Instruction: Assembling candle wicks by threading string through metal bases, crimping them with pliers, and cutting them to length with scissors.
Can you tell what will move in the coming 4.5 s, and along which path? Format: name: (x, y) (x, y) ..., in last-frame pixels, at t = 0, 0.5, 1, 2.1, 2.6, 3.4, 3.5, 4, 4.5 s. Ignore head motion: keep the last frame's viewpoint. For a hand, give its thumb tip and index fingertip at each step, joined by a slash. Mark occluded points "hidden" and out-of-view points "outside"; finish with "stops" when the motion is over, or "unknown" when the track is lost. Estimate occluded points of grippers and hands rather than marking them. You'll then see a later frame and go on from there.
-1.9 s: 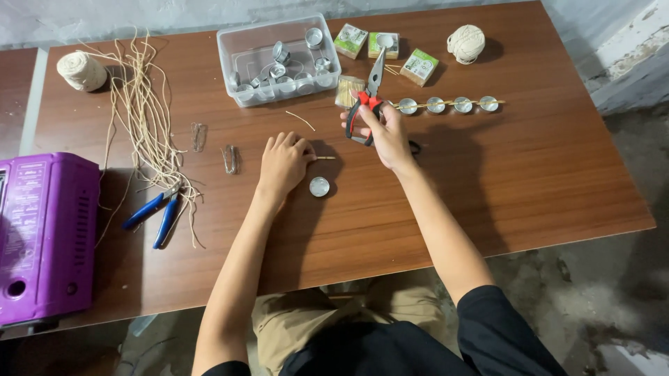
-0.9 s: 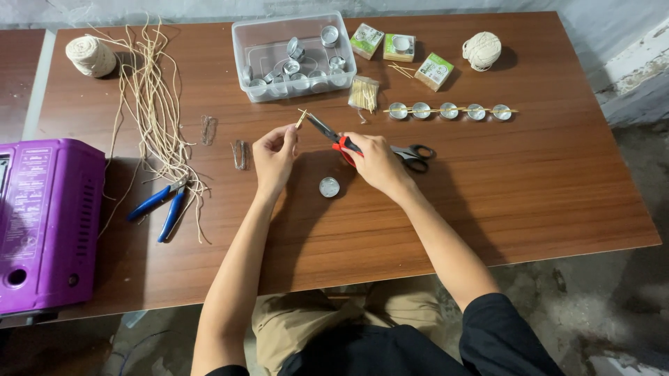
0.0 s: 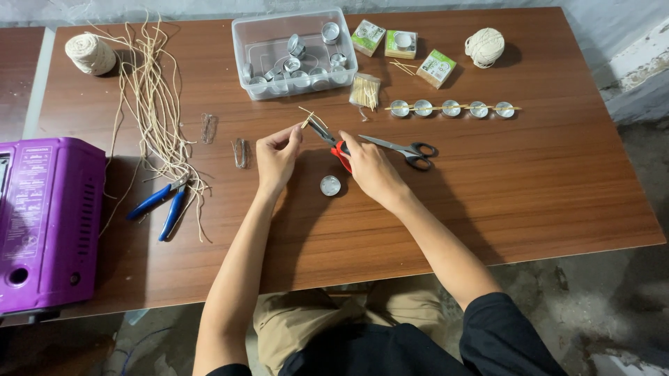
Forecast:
left hand: (300, 131)/(306, 131) (299, 130)/(304, 125) (299, 132)/(304, 124) (300, 130)/(302, 123) (295, 125)/(295, 116) (301, 128)/(295, 116) (304, 128)/(298, 118) (302, 129)/(297, 118) (305, 132)/(302, 120)
right hand: (343, 156)/(342, 136) (341, 158)/(340, 142) (331, 156)/(345, 161) (328, 154)/(336, 143) (330, 151)/(338, 127) (329, 154)/(335, 132) (329, 153)/(335, 132) (330, 154)/(337, 137) (330, 154)/(339, 143)

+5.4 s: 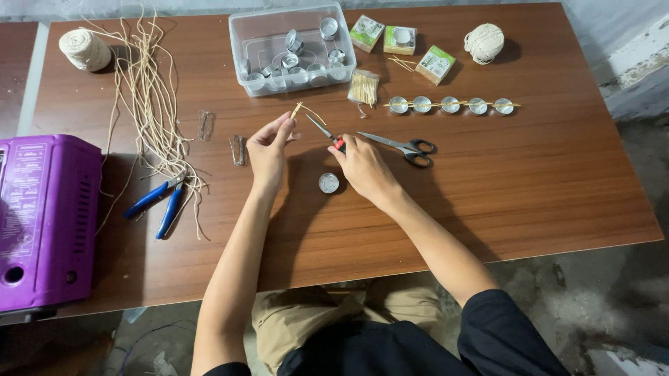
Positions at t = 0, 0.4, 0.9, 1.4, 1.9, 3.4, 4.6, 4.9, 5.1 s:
red-handled needle-nose pliers: (337, 141) (337, 141) (337, 141) (338, 140) (346, 128) (139, 117) (148, 128) stops
wooden toothpick wick holder: (296, 111) (304, 115) (308, 118) (305, 115) (305, 140) (311, 146) stops
left hand: (293, 120)/(287, 111) (300, 123)/(295, 113) (305, 127)/(302, 116) (302, 123)/(297, 112) (304, 143)/(303, 136) (158, 135)/(127, 130) (311, 118)/(304, 112) (310, 119)/(305, 118) (307, 125)/(302, 125)
right hand: (331, 150)/(340, 142) (332, 149)/(340, 142) (331, 149)/(343, 145) (332, 148)/(342, 141) (338, 135)/(348, 142) (327, 151)/(318, 134) (412, 157)/(409, 147) (413, 162)/(411, 147) (411, 164)/(412, 146)

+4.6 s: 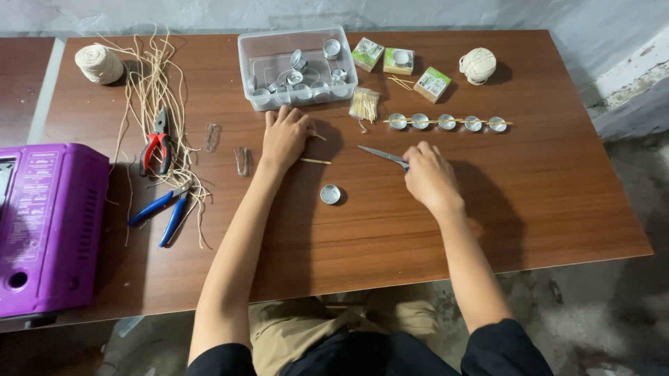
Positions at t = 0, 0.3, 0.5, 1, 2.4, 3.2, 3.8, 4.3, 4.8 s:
black-handled scissors: (401, 161) (400, 161) (399, 163) (383, 171) (342, 170) (342, 169) (352, 163) (384, 152) (395, 153)
length of wick string: (316, 135) (317, 134) (314, 138) (310, 135) (324, 145) (323, 144) (311, 135) hidden hidden
short wick snippet: hidden hidden hidden hidden hidden hidden (331, 125) (331, 125) (317, 130)
left hand: (314, 133)/(307, 128) (314, 134)/(309, 132) (311, 139)/(306, 139) (306, 137)/(308, 137) (320, 146)/(321, 148) (322, 145)/(323, 149) (307, 137)/(309, 135) (310, 127)/(305, 124) (318, 120)/(315, 115)
right hand: (411, 172)/(407, 162) (412, 176)/(409, 163) (410, 178)/(411, 162) (393, 190)/(388, 169) (338, 187)/(336, 173) (337, 183)/(335, 182) (346, 178)/(343, 172) (396, 169)/(385, 146) (411, 173)/(398, 151)

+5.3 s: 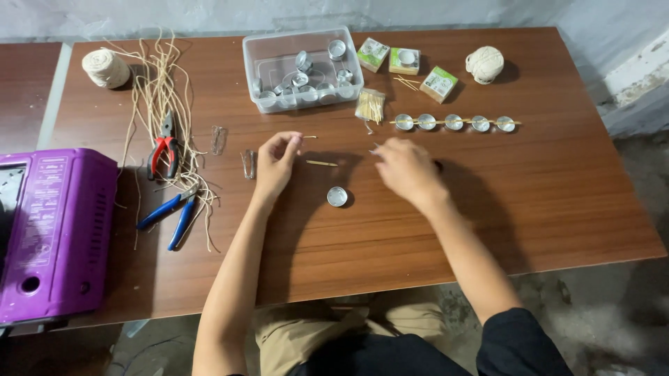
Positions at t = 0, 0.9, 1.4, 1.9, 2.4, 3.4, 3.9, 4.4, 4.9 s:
wooden toothpick wick holder: (322, 163) (343, 163) (343, 177) (348, 169) (346, 173) (348, 168) (344, 162) stops
left hand: (297, 137)/(301, 136) (338, 156)/(335, 154) (342, 163)/(336, 158) (342, 162)/(337, 159) (337, 161)/(335, 159) (345, 166)/(347, 165) (344, 163)/(342, 163) stops
right hand: (379, 165)/(379, 156) (343, 175)/(340, 166) (343, 177)/(341, 173) (348, 175)/(345, 175) (345, 180)/(346, 182) (347, 174)/(344, 170) (350, 171)/(347, 163) (348, 166)/(346, 159) (346, 165)/(345, 159)

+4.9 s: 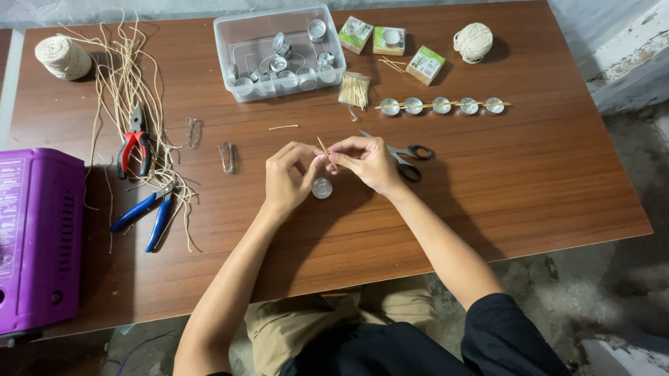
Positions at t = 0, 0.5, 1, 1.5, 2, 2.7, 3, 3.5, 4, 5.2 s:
wooden toothpick wick holder: (324, 148) (326, 151) (328, 165) (328, 167) (324, 164) (321, 152) (322, 150) (323, 149) (322, 152) (318, 171)
short wick snippet: hidden hidden hidden hidden hidden (323, 153) (324, 151) (324, 152) (324, 153) (316, 171)
left hand: (324, 156)/(323, 155) (326, 159)/(325, 156) (326, 155)/(326, 155) (326, 156)/(325, 161) (321, 157)/(322, 164) (315, 149)/(314, 153) (316, 146)/(316, 153) (318, 145)/(321, 150) (319, 148)/(321, 154) (311, 170)/(307, 173)
right hand: (329, 156)/(327, 149) (331, 159)/(328, 156) (332, 168)/(326, 163) (328, 161)/(324, 162) (327, 161)/(323, 164) (329, 154)/(324, 151) (330, 150)/(325, 149) (328, 150)/(323, 148) (329, 150)/(322, 152) (326, 174)/(323, 168)

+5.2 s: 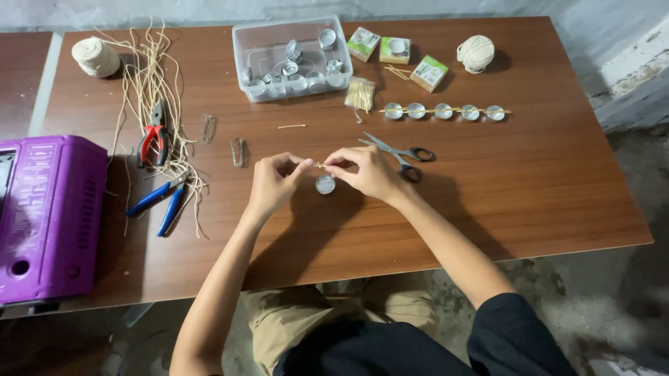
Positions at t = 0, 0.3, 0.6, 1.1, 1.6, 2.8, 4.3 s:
wooden toothpick wick holder: (320, 165) (325, 178) (323, 183) (325, 184) (324, 183) (329, 184) (498, 123)
short wick snippet: (319, 165) (325, 178) (325, 183) (325, 184) (324, 183) (330, 184) (497, 123)
small metal tealight cup: (325, 184) (325, 184) (325, 184) (325, 184) (325, 184) (330, 184) (495, 125)
left hand: (314, 164)/(310, 167) (314, 180)/(310, 183) (312, 181)/(308, 187) (313, 185)/(309, 189) (312, 185)/(308, 186) (297, 177)/(291, 181) (307, 176)/(294, 178)
right hand: (327, 168)/(324, 162) (333, 178)/(331, 176) (332, 181)/(330, 180) (334, 182)/(332, 182) (334, 182)/(332, 181) (333, 199)/(330, 176) (498, 138)/(500, 115)

